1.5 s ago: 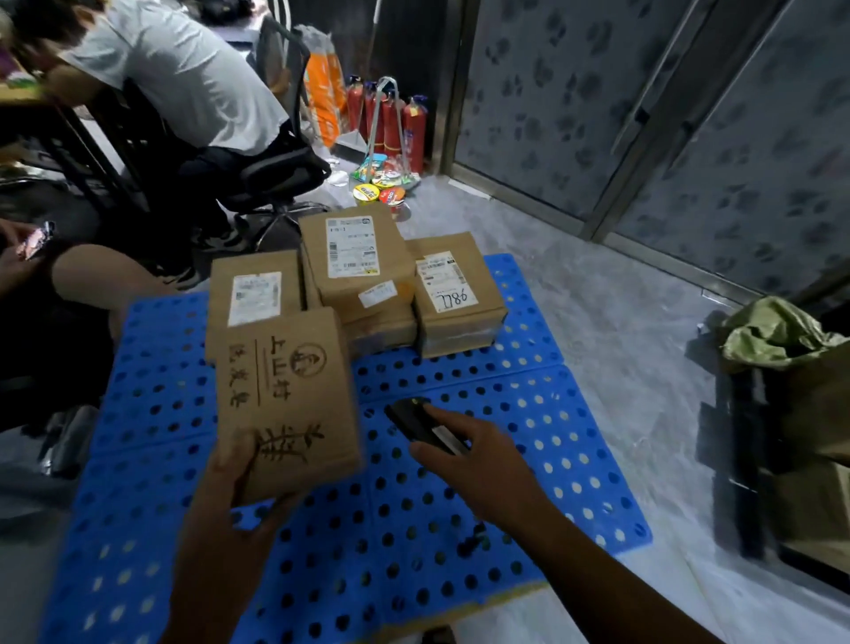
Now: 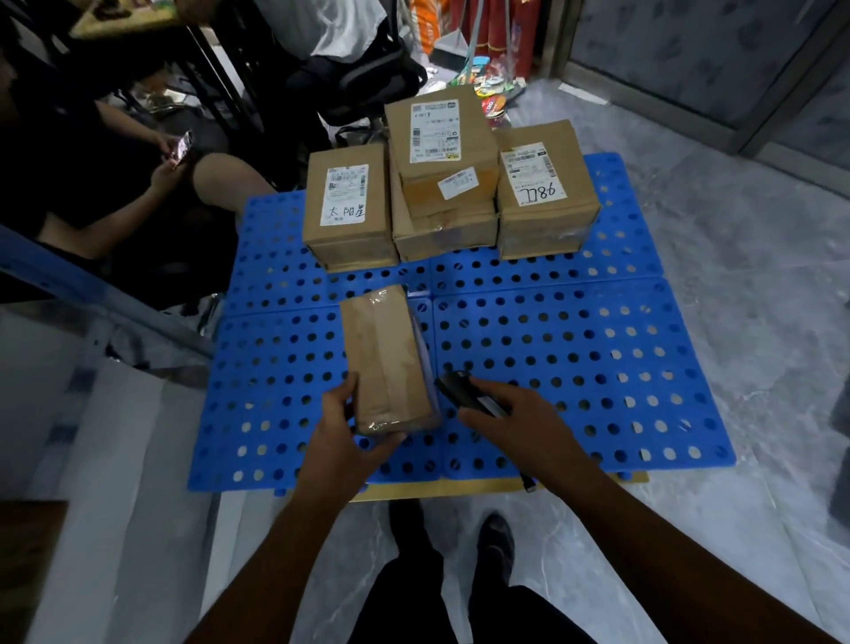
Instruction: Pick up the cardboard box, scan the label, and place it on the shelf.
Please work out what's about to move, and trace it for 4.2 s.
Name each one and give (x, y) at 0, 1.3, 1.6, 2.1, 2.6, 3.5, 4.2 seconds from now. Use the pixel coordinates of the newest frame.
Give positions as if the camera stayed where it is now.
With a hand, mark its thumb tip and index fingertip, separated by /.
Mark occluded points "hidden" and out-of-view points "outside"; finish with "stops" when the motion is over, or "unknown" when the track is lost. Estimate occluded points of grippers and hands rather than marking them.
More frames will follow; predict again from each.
small cardboard box with printed Chinese calligraphy: (388, 361) (329, 345) (334, 344) (336, 348) (237, 388) outside outside
black handheld barcode scanner: (470, 396) (364, 366) (365, 350) (391, 349) (325, 355) (64, 353) (128, 339)
left hand: (404, 438)/(352, 376) (340, 403)/(295, 355) (347, 407)/(300, 360) (355, 410)/(304, 368) (299, 430)/(209, 426) (54, 427)/outside (32, 371)/outside
right hand: (460, 407)/(472, 369) (362, 386)/(356, 339) (365, 377)/(352, 327) (395, 370)/(374, 326) (322, 374)/(315, 343) (60, 364)/(61, 351) (127, 345)/(122, 334)

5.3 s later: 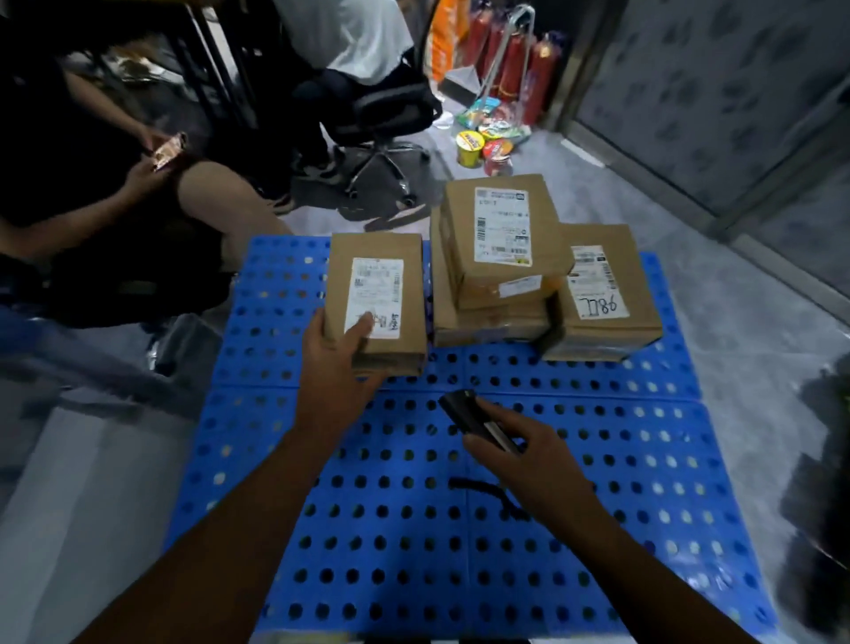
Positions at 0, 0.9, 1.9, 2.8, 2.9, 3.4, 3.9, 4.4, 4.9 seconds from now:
cardboard box with handwritten Chinese on its label: (376, 301) (378, 387) (377, 390) (367, 392) (346, 395) outside outside outside hidden
black handheld barcode scanner: (478, 421) (471, 421) (487, 427) (451, 400) (425, 386) (181, 379) (60, 367) (115, 364) (429, 319)
left hand: (381, 371)/(362, 315) (375, 463)/(343, 401) (368, 466)/(344, 400) (365, 466)/(339, 404) (356, 468)/(317, 411) (102, 488)/outside (10, 437)/outside (75, 386)/outside (351, 327)/(320, 300)
right hand: (464, 437)/(476, 394) (473, 446)/(455, 385) (485, 454)/(468, 393) (454, 418)/(431, 379) (427, 410)/(410, 371) (187, 402)/(173, 365) (59, 389)/(52, 361) (113, 375)/(115, 345) (417, 334)/(432, 292)

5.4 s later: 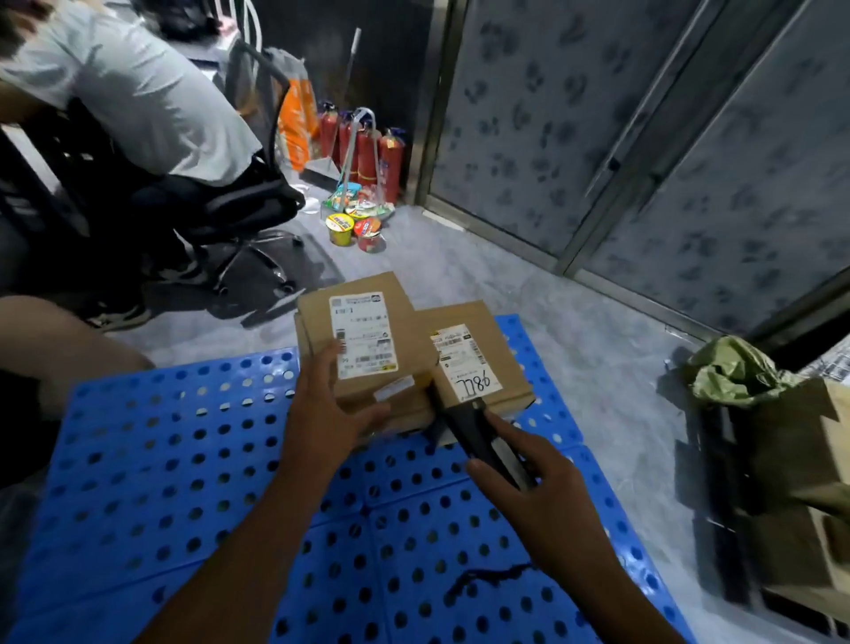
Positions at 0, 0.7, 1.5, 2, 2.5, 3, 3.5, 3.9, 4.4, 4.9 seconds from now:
squarish cardboard box with two white labels: (365, 343) (407, 575) outside outside hidden hidden hidden hidden hidden hidden
black handheld barcode scanner: (489, 445) (530, 514) outside outside outside outside hidden hidden hidden hidden
left hand: (387, 404)/(345, 341) outside/(360, 634) outside outside unknown
right hand: (471, 469)/(484, 407) (526, 542)/(514, 476) outside outside outside outside unknown

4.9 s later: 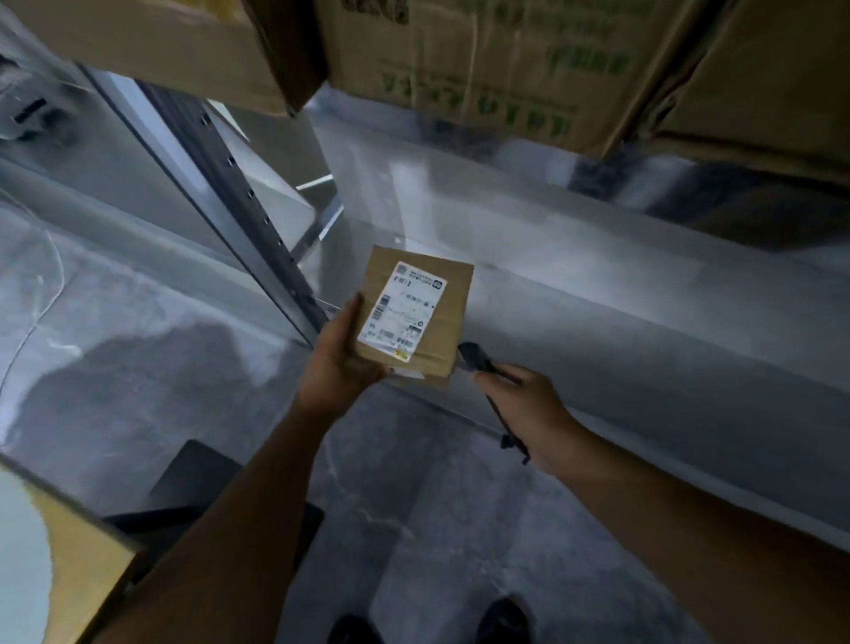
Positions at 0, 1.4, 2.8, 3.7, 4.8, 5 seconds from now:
squarish cardboard box with two white labels: (412, 312) (353, 253) stops
black handheld barcode scanner: (483, 364) outside hidden hidden hidden hidden
left hand: (390, 371)/(357, 299) outside/(554, 446) unknown
right hand: (473, 370)/(471, 364) outside unknown

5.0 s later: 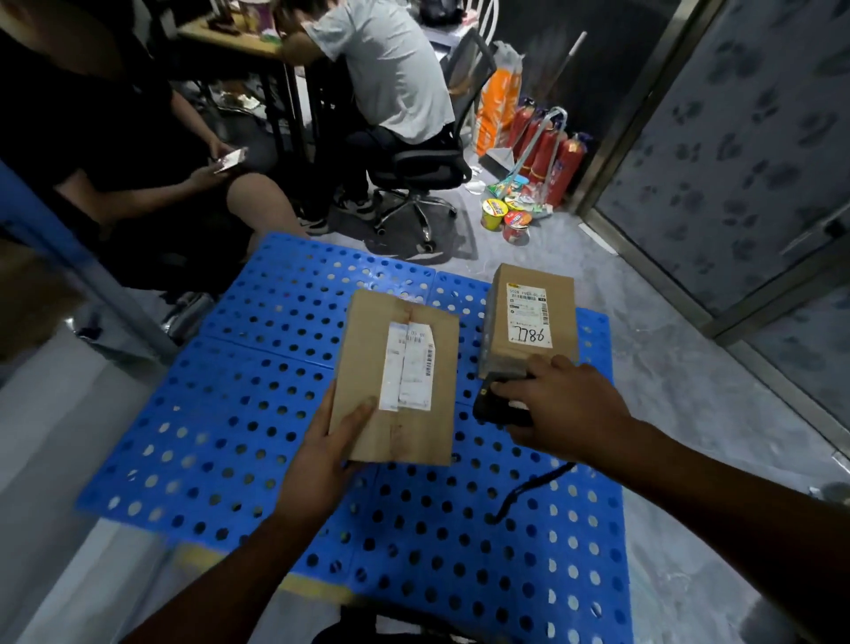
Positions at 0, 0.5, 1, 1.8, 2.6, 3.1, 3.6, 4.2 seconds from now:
flat cardboard box with clear tape over its label: (397, 377) (368, 518) outside hidden hidden hidden hidden hidden
black handheld barcode scanner: (503, 404) (493, 509) outside hidden outside outside hidden hidden
left hand: (364, 458)/(369, 393) (383, 610)/(327, 553) outside unknown
right hand: (506, 426)/(489, 378) (490, 534)/(475, 485) outside unknown

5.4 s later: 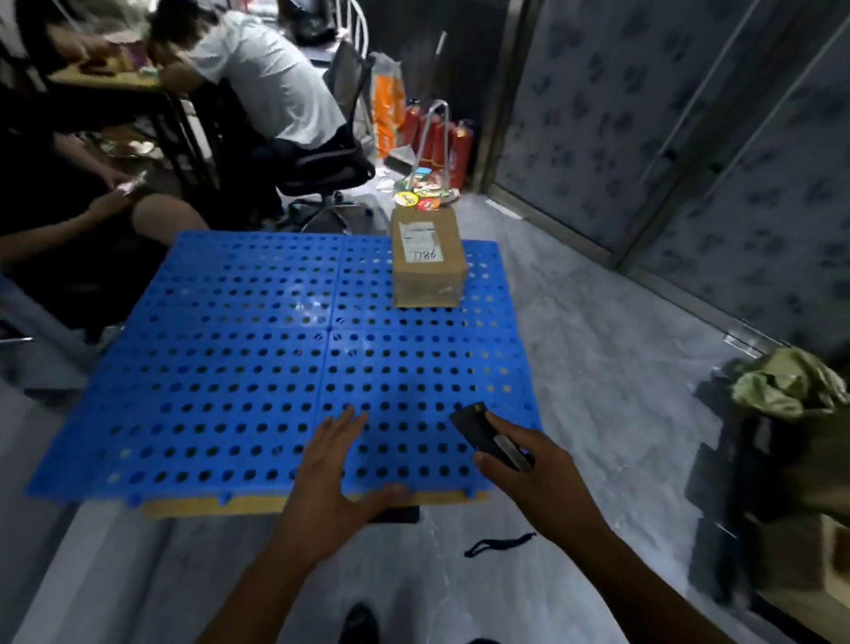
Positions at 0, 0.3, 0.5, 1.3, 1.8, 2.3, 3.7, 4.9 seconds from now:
cardboard box with 7786 written on its label: (428, 255) (428, 255) (428, 255) (429, 250) (425, 252) (426, 256) (330, 429) hidden
black handheld barcode scanner: (490, 437) (501, 320) (506, 280) (483, 252) (484, 242) (483, 236) (403, 387) hidden
left hand: (399, 486)/(363, 409) (423, 343)/(394, 294) (433, 294)/(401, 250) (434, 285)/(407, 256) (429, 292)/(406, 259) (428, 292)/(400, 264) (394, 485)/(324, 473) unknown
right hand: (476, 460)/(487, 414) (492, 335)/(499, 304) (502, 289)/(506, 266) (477, 259)/(481, 241) (484, 253)/(477, 230) (485, 247)/(476, 227) (405, 400)/(385, 384) unknown

